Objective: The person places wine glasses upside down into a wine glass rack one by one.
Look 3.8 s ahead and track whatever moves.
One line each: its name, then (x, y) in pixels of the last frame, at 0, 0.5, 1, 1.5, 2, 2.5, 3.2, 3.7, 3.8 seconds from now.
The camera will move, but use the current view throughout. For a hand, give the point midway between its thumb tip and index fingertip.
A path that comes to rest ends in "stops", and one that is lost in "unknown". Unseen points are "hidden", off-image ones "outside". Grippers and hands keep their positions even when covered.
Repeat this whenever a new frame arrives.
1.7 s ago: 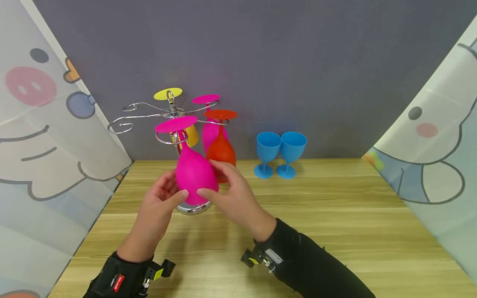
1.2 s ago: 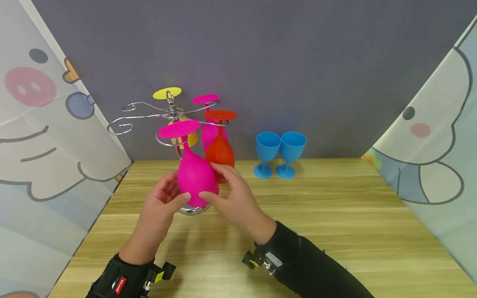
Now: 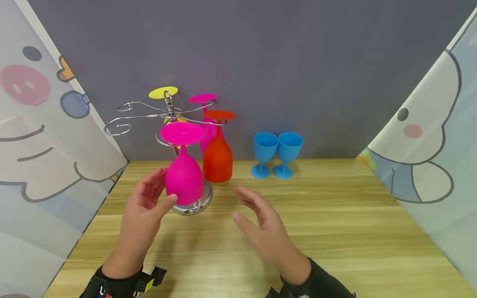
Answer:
left hand: (165, 183) (148, 176) (104, 154) (97, 128) (103, 124) stops
right hand: (235, 205) (246, 206) (247, 210) (246, 210) (241, 218) (280, 181) (306, 148) (301, 144) (299, 145)

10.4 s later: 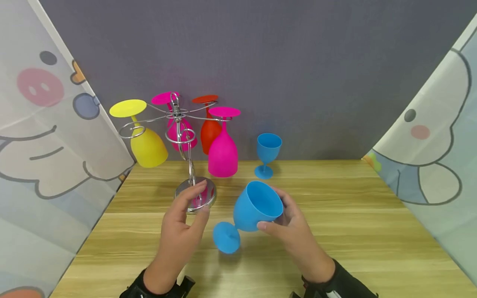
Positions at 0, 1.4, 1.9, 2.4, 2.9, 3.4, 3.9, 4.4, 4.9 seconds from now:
blue plastic wine glass: (253, 211) (272, 191) (267, 192) (260, 199) (243, 207) (239, 209) (230, 206) (220, 206) (215, 211)
left hand: (203, 200) (216, 205) (218, 207) (214, 204) (203, 203) (204, 204) (194, 200) (187, 197) (200, 207)
right hand: (262, 205) (295, 186) (289, 189) (279, 197) (262, 211) (258, 213) (257, 213) (257, 212) (251, 219)

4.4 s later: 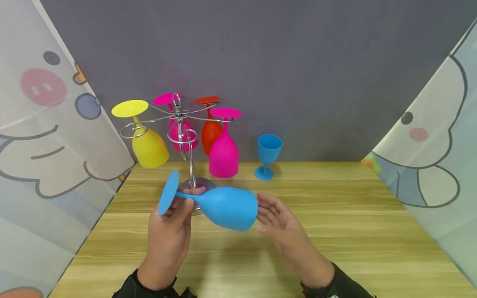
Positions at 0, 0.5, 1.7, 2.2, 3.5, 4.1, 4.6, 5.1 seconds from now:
blue plastic wine glass: (221, 206) (216, 211) (229, 230) (242, 223) (249, 209) (246, 206) (235, 188) (215, 172)
left hand: (189, 197) (202, 207) (214, 224) (219, 222) (233, 221) (230, 219) (219, 202) (200, 185)
right hand: (258, 213) (252, 220) (236, 239) (246, 230) (257, 218) (254, 217) (242, 199) (222, 180)

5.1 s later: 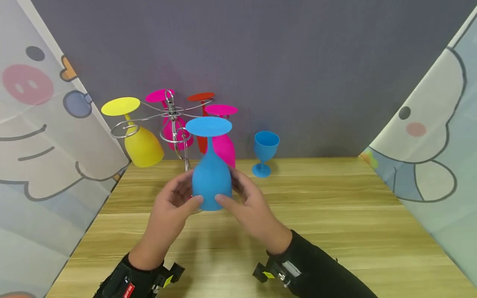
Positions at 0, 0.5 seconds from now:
blue plastic wine glass: (211, 172) (202, 167)
left hand: (195, 185) (186, 179)
right hand: (218, 181) (208, 174)

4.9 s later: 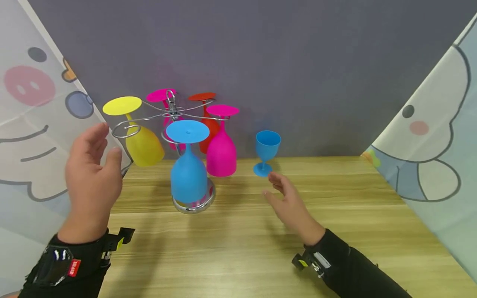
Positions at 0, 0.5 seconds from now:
right hand: (267, 183) (273, 161)

